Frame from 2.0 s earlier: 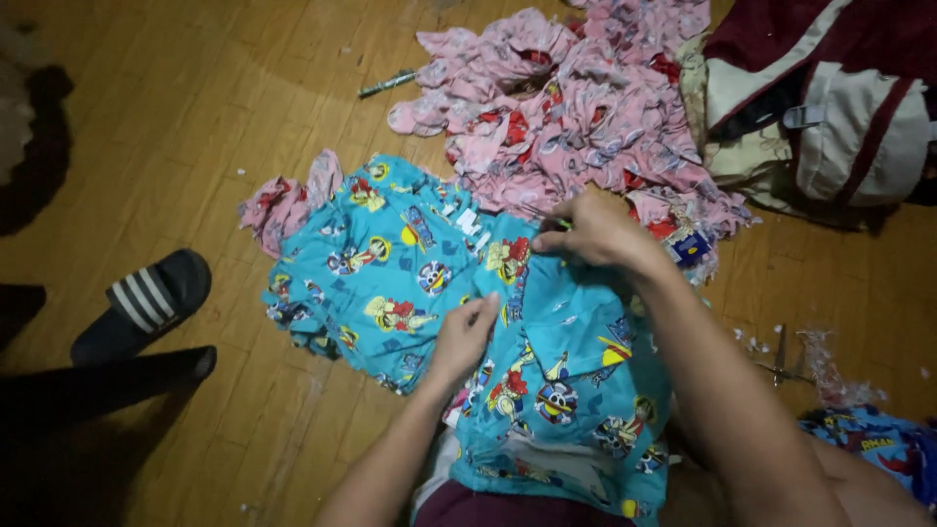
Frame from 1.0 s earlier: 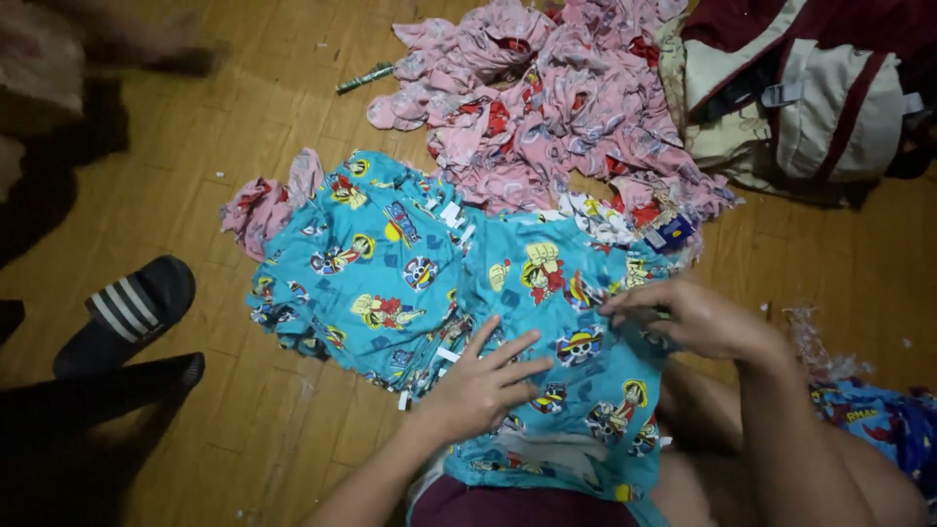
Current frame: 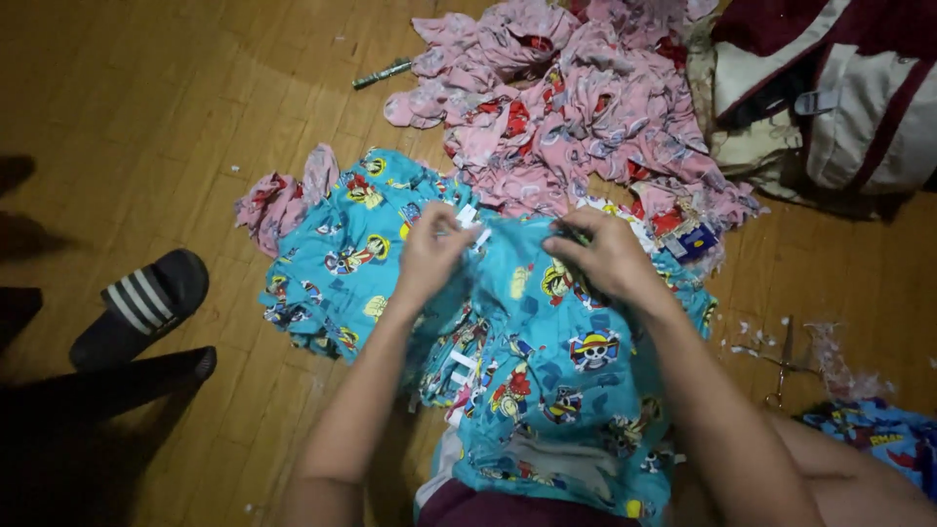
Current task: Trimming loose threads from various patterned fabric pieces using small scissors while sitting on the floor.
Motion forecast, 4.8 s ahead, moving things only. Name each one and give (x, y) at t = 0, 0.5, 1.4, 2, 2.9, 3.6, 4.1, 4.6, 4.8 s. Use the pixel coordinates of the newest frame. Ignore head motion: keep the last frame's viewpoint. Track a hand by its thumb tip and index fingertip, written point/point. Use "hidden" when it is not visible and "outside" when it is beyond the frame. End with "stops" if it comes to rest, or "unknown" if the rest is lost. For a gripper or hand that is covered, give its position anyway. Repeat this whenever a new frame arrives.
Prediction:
small green-handled thread snips: (574, 233) (554, 229) (591, 262) (618, 287) (641, 318) (586, 232) (602, 216) (593, 246) (593, 243)
left hand: (483, 238)/(460, 228) (515, 311)/(503, 312) (516, 362)/(518, 360) (492, 288)/(495, 279) (542, 285)/(526, 293) (476, 274)/(477, 283) (504, 300)/(494, 298) (524, 301)/(513, 287) (519, 353)/(521, 364)
right hand: (545, 253)/(550, 236) (530, 250)/(539, 232) (631, 310)/(600, 301) (587, 302)/(581, 282) (614, 323)/(625, 302) (558, 252)/(566, 242) (566, 239)/(572, 229) (591, 279)/(584, 260) (629, 349)/(613, 350)

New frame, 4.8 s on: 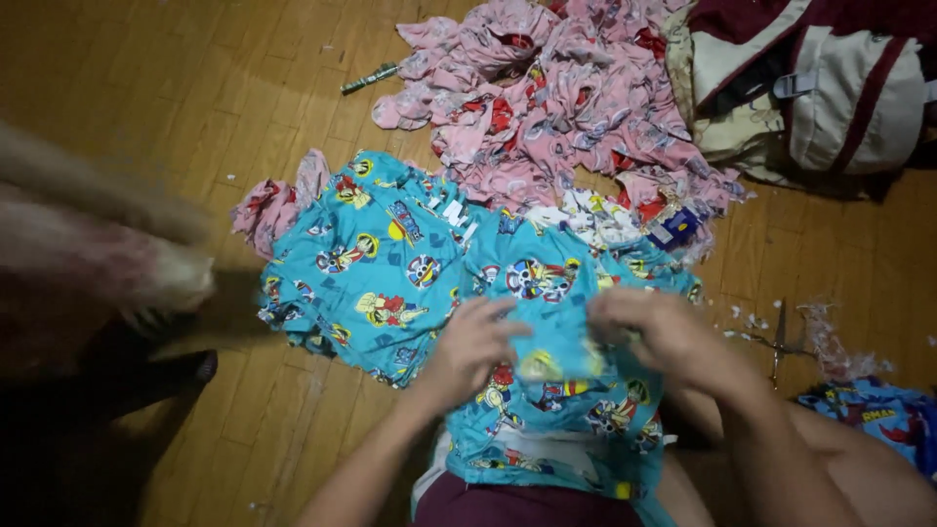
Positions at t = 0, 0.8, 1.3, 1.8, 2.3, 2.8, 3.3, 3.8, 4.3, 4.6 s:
small green-handled thread snips: (577, 230) (579, 221) (578, 217) (540, 210) (568, 194) (570, 220) (572, 244) (576, 258) (535, 328) (530, 337)
stack of teal cartoon-print garments: (559, 356) (555, 349) (551, 350) (554, 349) (556, 352) (566, 366) (547, 367) (542, 368) (532, 382) (532, 390)
left hand: (510, 341)/(513, 353) (487, 217)/(483, 218) (438, 215)/(436, 177) (493, 281)/(496, 305) (492, 289)/(479, 288) (554, 412)/(562, 382) (455, 220)/(460, 219) (445, 278)/(441, 275) (473, 301)/(467, 291) (486, 307)/(482, 299)
right hand: (617, 332)/(600, 333) (555, 235)/(575, 217) (559, 240)/(569, 215) (520, 225)/(538, 222) (545, 235)/(550, 227) (604, 351)/(587, 334) (544, 262)/(544, 252) (545, 272)/(548, 262) (506, 352)/(512, 310) (502, 360)/(510, 321)

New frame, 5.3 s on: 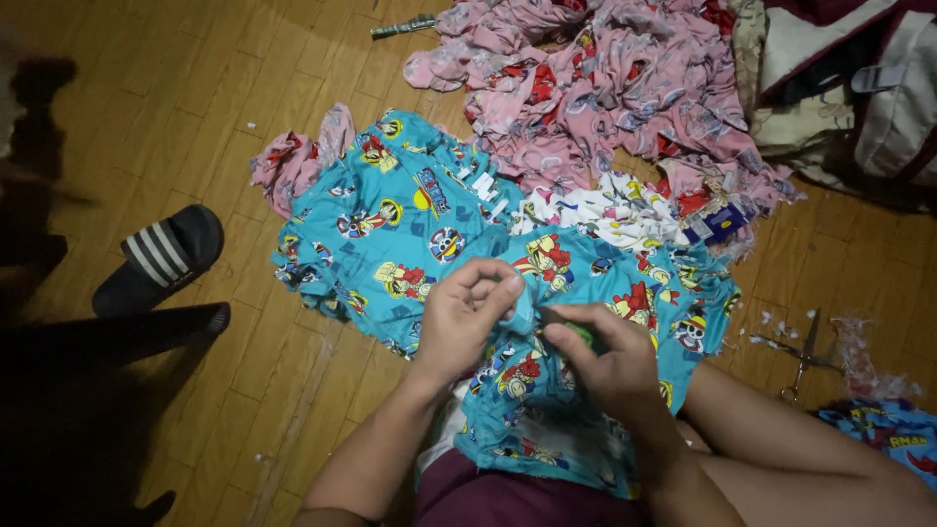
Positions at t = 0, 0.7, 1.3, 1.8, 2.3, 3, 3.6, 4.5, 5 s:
small green-handled thread snips: (568, 326) (628, 233) (596, 196) (556, 194) (566, 194) (564, 217) (563, 235) (632, 302) (671, 340)
stack of teal cartoon-print garments: (561, 381) (573, 363) (569, 346) (563, 346) (572, 350) (575, 366) (567, 361) (580, 382) (584, 383)
white dinosaur-print fabric: hidden hidden hidden hidden hidden hidden hidden (555, 270) (561, 250)
left hand: (516, 283)/(518, 278) (485, 260)/(445, 210) (468, 247)/(465, 252) (504, 270)/(490, 273) (503, 279)/(484, 258) (483, 291)/(497, 276) (450, 238)/(450, 230) (530, 287)/(535, 284) (496, 201)/(494, 201)
right hand: (546, 334)/(552, 311) (610, 252)/(609, 220) (576, 219)/(583, 189) (534, 222)/(546, 216) (542, 214)/(546, 201) (645, 337)/(620, 310) (547, 256)/(547, 227) (649, 343)/(632, 324) (642, 345)/(637, 338)

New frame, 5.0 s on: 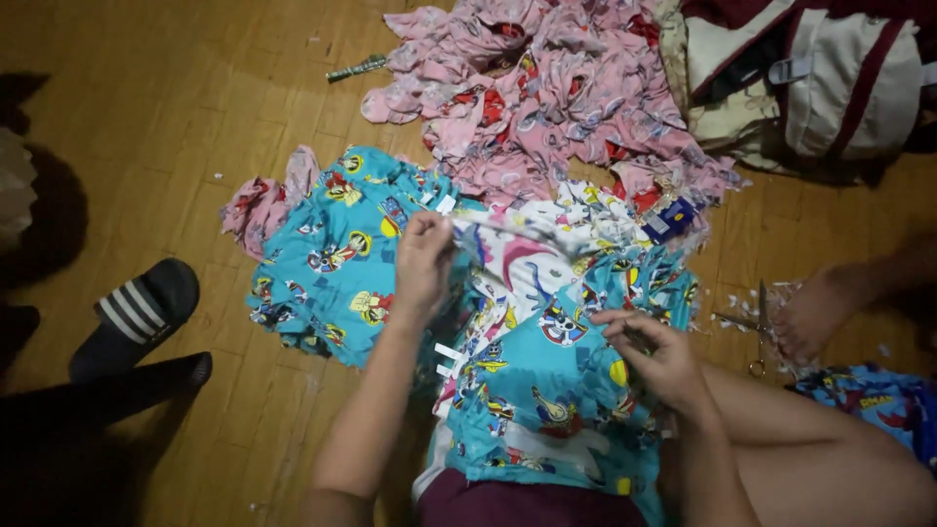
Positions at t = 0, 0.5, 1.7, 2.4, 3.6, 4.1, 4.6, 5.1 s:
small green-handled thread snips: (635, 335) (640, 334) (595, 279) (605, 272) (579, 220) (579, 223) (583, 237) hidden
stack of teal cartoon-print garments: (561, 388) (561, 384) (568, 375) (561, 387) (549, 382) (549, 378) (547, 382) (548, 402)
white dinosaur-print fabric: (520, 263) (524, 261) (553, 266) (539, 280) (524, 256) (523, 262) (523, 260) (553, 299)
left hand: (453, 225)/(452, 226) (465, 232)/(461, 224) (569, 256)/(570, 250) (535, 249)/(525, 236) (459, 246)/(472, 250) (468, 249)/(468, 246) (459, 252)/(463, 256) (490, 288)/(490, 284)
right hand: (610, 343)/(604, 337) (606, 337)/(605, 323) (580, 286)/(581, 270) (596, 284)/(605, 263) (556, 230)/(559, 223) (556, 232)/(561, 223) (557, 251)/(559, 224) (624, 338)/(612, 321)

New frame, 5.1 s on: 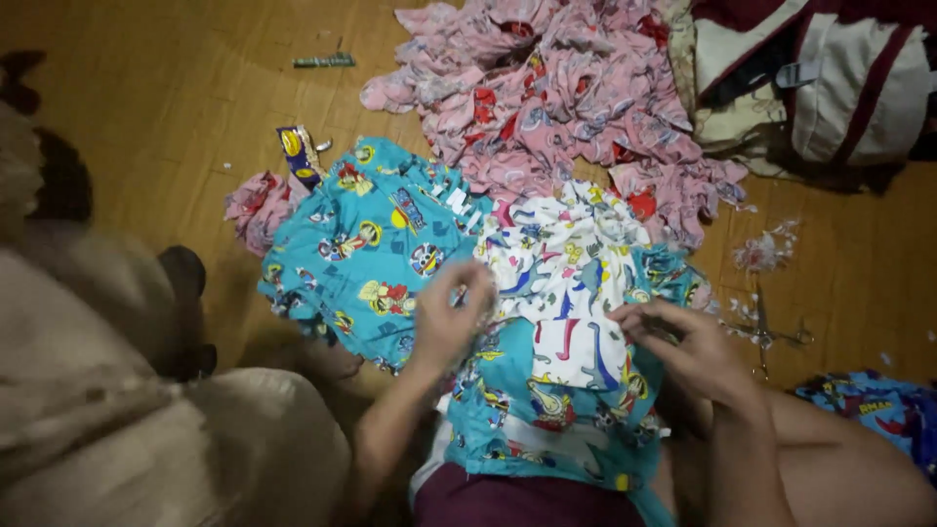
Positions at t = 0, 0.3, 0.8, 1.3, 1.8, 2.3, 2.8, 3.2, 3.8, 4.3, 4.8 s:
small green-handled thread snips: hidden hidden hidden hidden hidden (603, 320) (608, 320) (613, 322) (603, 317) (593, 318) (582, 318)
white dinosaur-print fabric: (559, 300) (562, 296) (547, 284) (553, 285) (569, 303) (555, 295) (551, 299) (557, 290) (559, 283) (568, 300) (553, 305)
left hand: (498, 287)/(497, 284) (500, 257)/(497, 259) (433, 195)/(437, 169) (439, 198)/(434, 169) (592, 421)/(627, 410) (524, 309)/(532, 271) (454, 285)/(446, 316) (486, 264)/(484, 267) (443, 204)/(448, 167) (521, 301)/(516, 240) (591, 478)/(639, 440)
right hand: (630, 339)/(618, 322) (616, 336)/(608, 321) (615, 332)/(608, 323) (622, 330)/(615, 317) (646, 310)/(643, 289) (572, 322)/(566, 311) (576, 321)/(567, 312) (580, 319)/(571, 311) (572, 318)/(575, 300) (581, 280)/(581, 240) (584, 288)/(570, 259)

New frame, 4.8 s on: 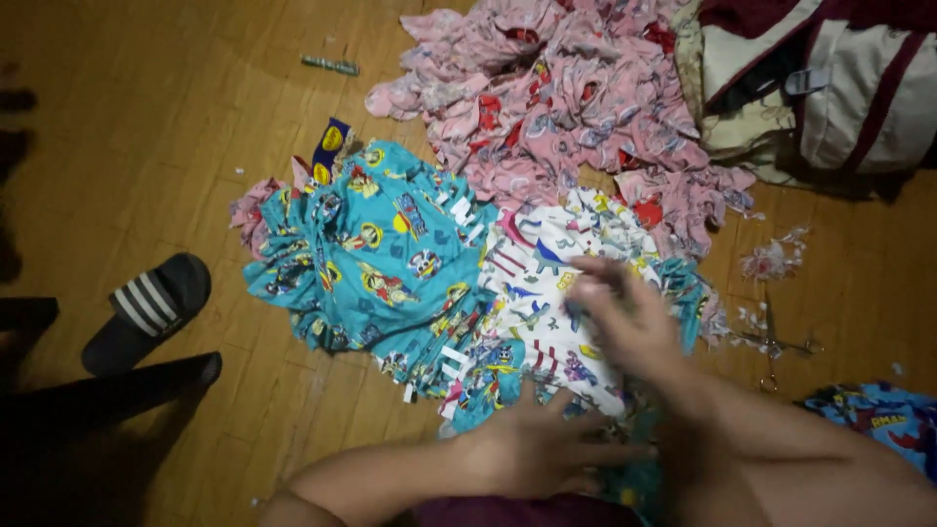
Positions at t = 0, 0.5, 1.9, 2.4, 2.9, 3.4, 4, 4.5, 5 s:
small green-handled thread snips: (586, 321) (575, 322) hidden (745, 375) (702, 369) (676, 370) hidden hidden hidden
stack of teal cartoon-print garments: (542, 410) (549, 414) (539, 414) (578, 422) (572, 353) (575, 349) (565, 315) (397, 257) (357, 271)
white dinosaur-print fabric: (556, 307) (568, 282) (566, 298) (574, 296) hidden hidden hidden hidden hidden
left hand: (591, 483)/(641, 446) (516, 238)/(508, 233) (592, 424)/(597, 408) (576, 411)/(607, 367) (485, 237)/(479, 226) (541, 315)/(476, 267) (477, 272)/(471, 254) (289, 307)/(320, 283) (421, 238)/(386, 204)
right hand: (588, 291)/(575, 261) (542, 326)/(548, 298) (571, 314)/(560, 302) (739, 354)/(734, 337) (687, 361)/(679, 351) (663, 362)/(646, 358) (658, 301)/(660, 286) (475, 213)/(496, 178) (547, 154)/(547, 152)

